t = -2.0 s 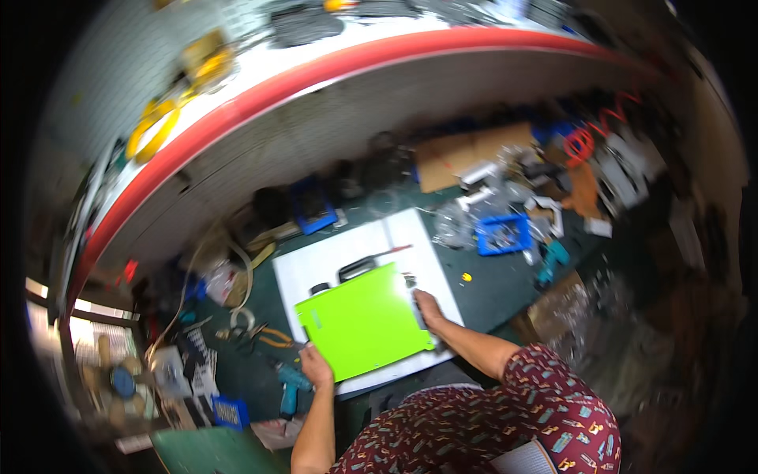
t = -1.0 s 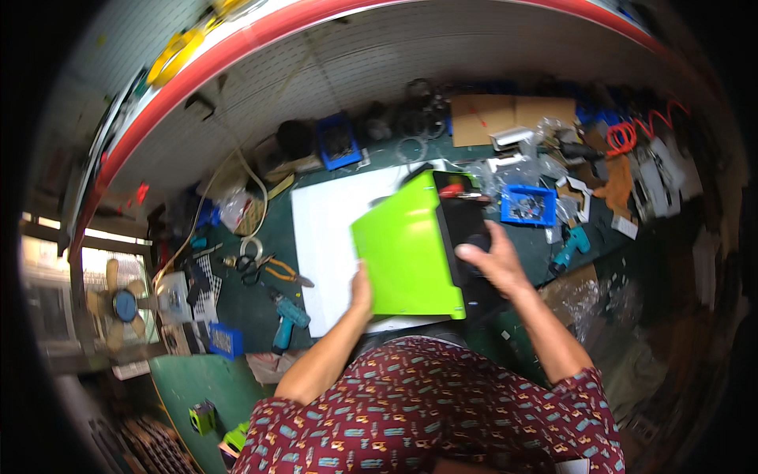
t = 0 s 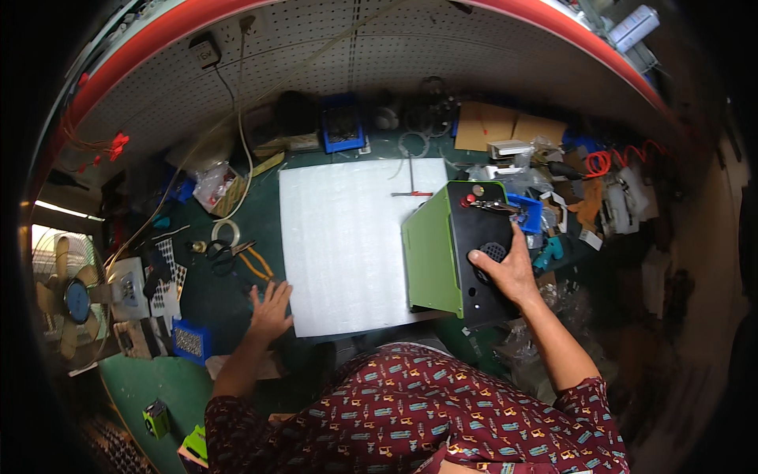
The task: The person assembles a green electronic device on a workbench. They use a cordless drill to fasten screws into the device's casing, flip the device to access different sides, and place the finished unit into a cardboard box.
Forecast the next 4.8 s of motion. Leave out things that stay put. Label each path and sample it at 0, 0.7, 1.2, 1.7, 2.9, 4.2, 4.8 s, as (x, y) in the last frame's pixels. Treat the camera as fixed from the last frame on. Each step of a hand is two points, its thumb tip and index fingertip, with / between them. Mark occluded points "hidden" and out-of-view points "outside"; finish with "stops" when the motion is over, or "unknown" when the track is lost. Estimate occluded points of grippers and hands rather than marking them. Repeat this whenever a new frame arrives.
green and black electronic device: (459, 252) (375, 262) (359, 257) (365, 285) (358, 246) (351, 248) (351, 267)
left hand: (290, 318)/(287, 287) (324, 264)/(328, 257) (285, 256)/(317, 260) (296, 263)/(324, 268) (273, 249)/(284, 233) (264, 252)/(269, 233) (276, 269)/(288, 271)
right hand: (474, 256)/(512, 223) (464, 250)/(461, 249) (431, 273)/(422, 278) (448, 257)/(444, 270) (435, 210)/(418, 207) (428, 223)/(411, 217) (436, 226)/(407, 237)

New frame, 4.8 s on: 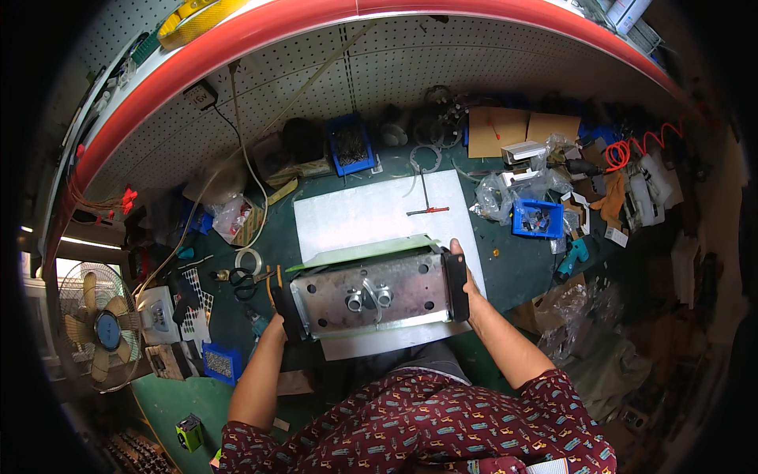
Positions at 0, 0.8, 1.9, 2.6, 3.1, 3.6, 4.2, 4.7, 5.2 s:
green and black electronic device: (371, 289) (376, 294) (373, 272) (380, 271) (379, 272) (374, 268) (382, 270) stops
left hand: (300, 293)/(312, 293) (305, 280)/(323, 286) (313, 309)/(311, 302) (349, 303)/(366, 309) (353, 295)/(362, 304) (362, 312)/(364, 312) (349, 327)/(335, 312) (344, 327)/(336, 314) (332, 317)/(321, 307)
right hand: (453, 242)/(425, 255) (451, 246)/(427, 261) (409, 310)/(403, 262) (410, 292)/(378, 260) (406, 288)/(377, 260) (404, 311)/(380, 276) (386, 310)/(358, 291) (373, 315)/(348, 294) (382, 316)/(357, 283)

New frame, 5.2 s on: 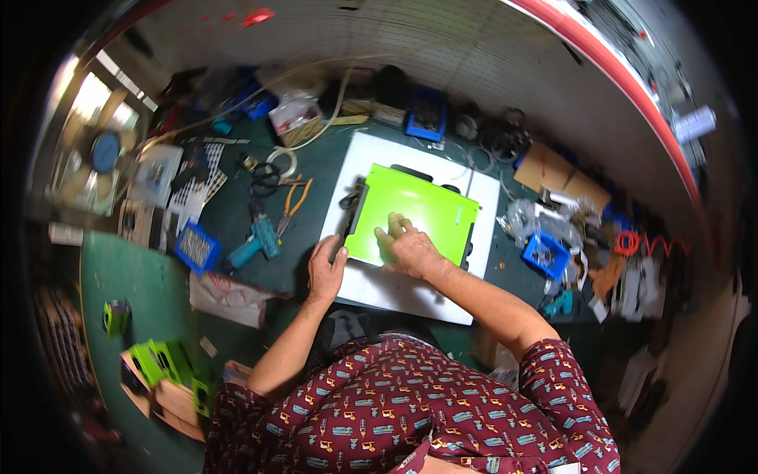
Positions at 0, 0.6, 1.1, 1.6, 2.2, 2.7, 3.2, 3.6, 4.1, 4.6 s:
teal cordless drill: (261, 237) (261, 237) (261, 237) (261, 237) (261, 237) (263, 236) (256, 285) (265, 288) (264, 256) (269, 251)
left hand: (341, 249)/(335, 235) (368, 240)/(372, 250) (352, 246)/(355, 249) (335, 276)/(333, 288) (260, 304)/(254, 289) (250, 262)/(245, 231) (264, 300)/(261, 296) (275, 311)/(273, 302) (274, 281)/(283, 275) (275, 276)/(277, 274)
right hand: (389, 269)/(381, 228) (394, 263)/(381, 226) (370, 270)/(375, 238) (522, 291)/(523, 290) (523, 292)/(525, 295) (435, 295)/(434, 289) (344, 264)/(339, 262) (354, 272)/(348, 273) (355, 243)/(381, 207) (367, 256)/(365, 224)

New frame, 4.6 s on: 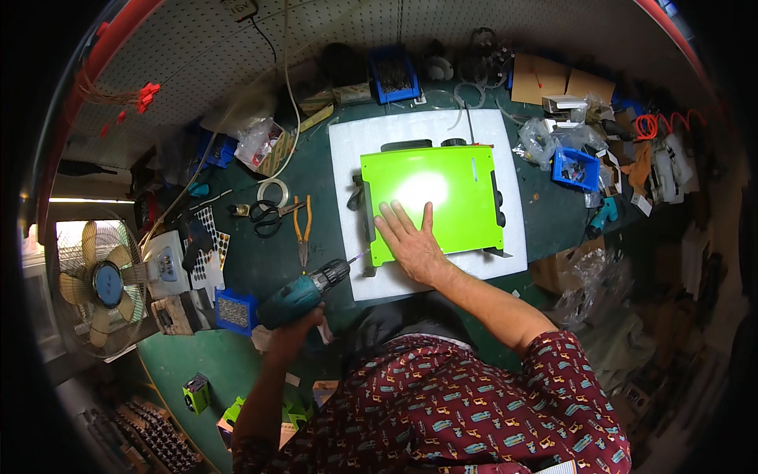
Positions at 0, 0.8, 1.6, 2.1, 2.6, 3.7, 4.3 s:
teal cordless drill: (298, 297) (307, 277) (365, 252) (364, 255) (369, 269) (426, 397) (496, 382)
left hand: (317, 312)/(318, 307) (315, 299)/(313, 284) (332, 275)/(329, 261) (336, 281)/(333, 264) (369, 292)/(351, 272) (441, 391)/(437, 394) (502, 378)/(506, 374)
right hand: (398, 247)/(381, 218) (399, 250)/(379, 227) (391, 250)/(379, 224) (384, 251)/(371, 227) (398, 247)/(383, 225) (344, 312)/(339, 314) (388, 419)/(386, 418)

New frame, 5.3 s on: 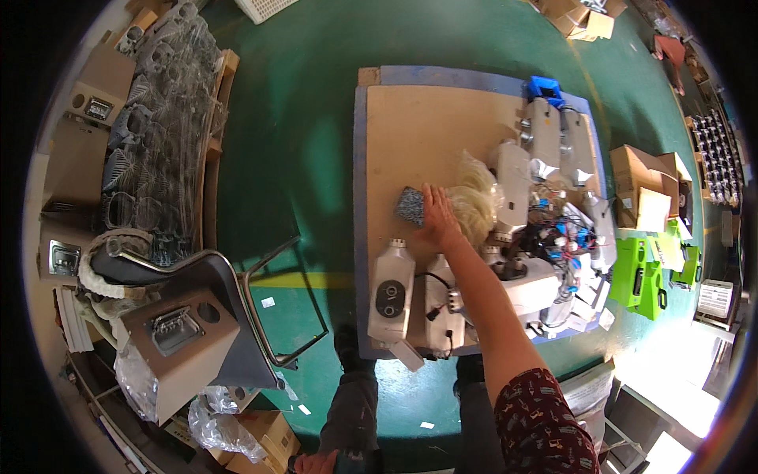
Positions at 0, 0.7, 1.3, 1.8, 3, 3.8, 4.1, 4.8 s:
teal cordless drill: (355, 463) (340, 430) (326, 397) hidden outside outside hidden outside
small cardboard box of bluish screws: (411, 205) (403, 202) (467, 343) outside outside outside stops
left hand: (337, 463)/(331, 448) (329, 460)/(319, 442) (323, 401)/(321, 384) (424, 449)/(450, 437) outside unknown
right hand: (417, 232)/(428, 183) (406, 220)/(413, 182) (462, 364)/(500, 316) outside outside outside outside outside

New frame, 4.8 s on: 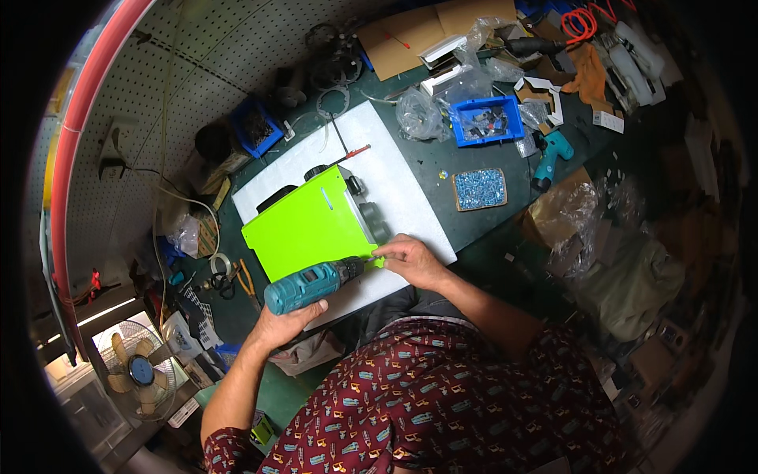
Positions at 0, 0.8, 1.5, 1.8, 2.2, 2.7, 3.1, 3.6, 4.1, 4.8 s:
teal cordless drill: (310, 286) (339, 279) (342, 287) (348, 285) (356, 312) (335, 317) (303, 306) (304, 297) (319, 286) (308, 272)
left hand: (326, 306)/(320, 291) (336, 305)/(330, 271) (336, 308)/(329, 283) (359, 312)/(351, 287) (375, 331)/(362, 319) (354, 333)/(346, 327) (320, 323)/(317, 309) (322, 310)/(317, 302) (321, 296)/(316, 279) (323, 283)/(316, 271)
right hand: (385, 264)/(375, 256) (383, 269)/(381, 253) (374, 269)/(371, 255) (409, 243)/(407, 237) (480, 194)/(482, 188) (455, 196)/(455, 186) (379, 236)/(378, 227) (370, 221)/(370, 216) (367, 207)/(363, 205) (362, 193)/(360, 193)

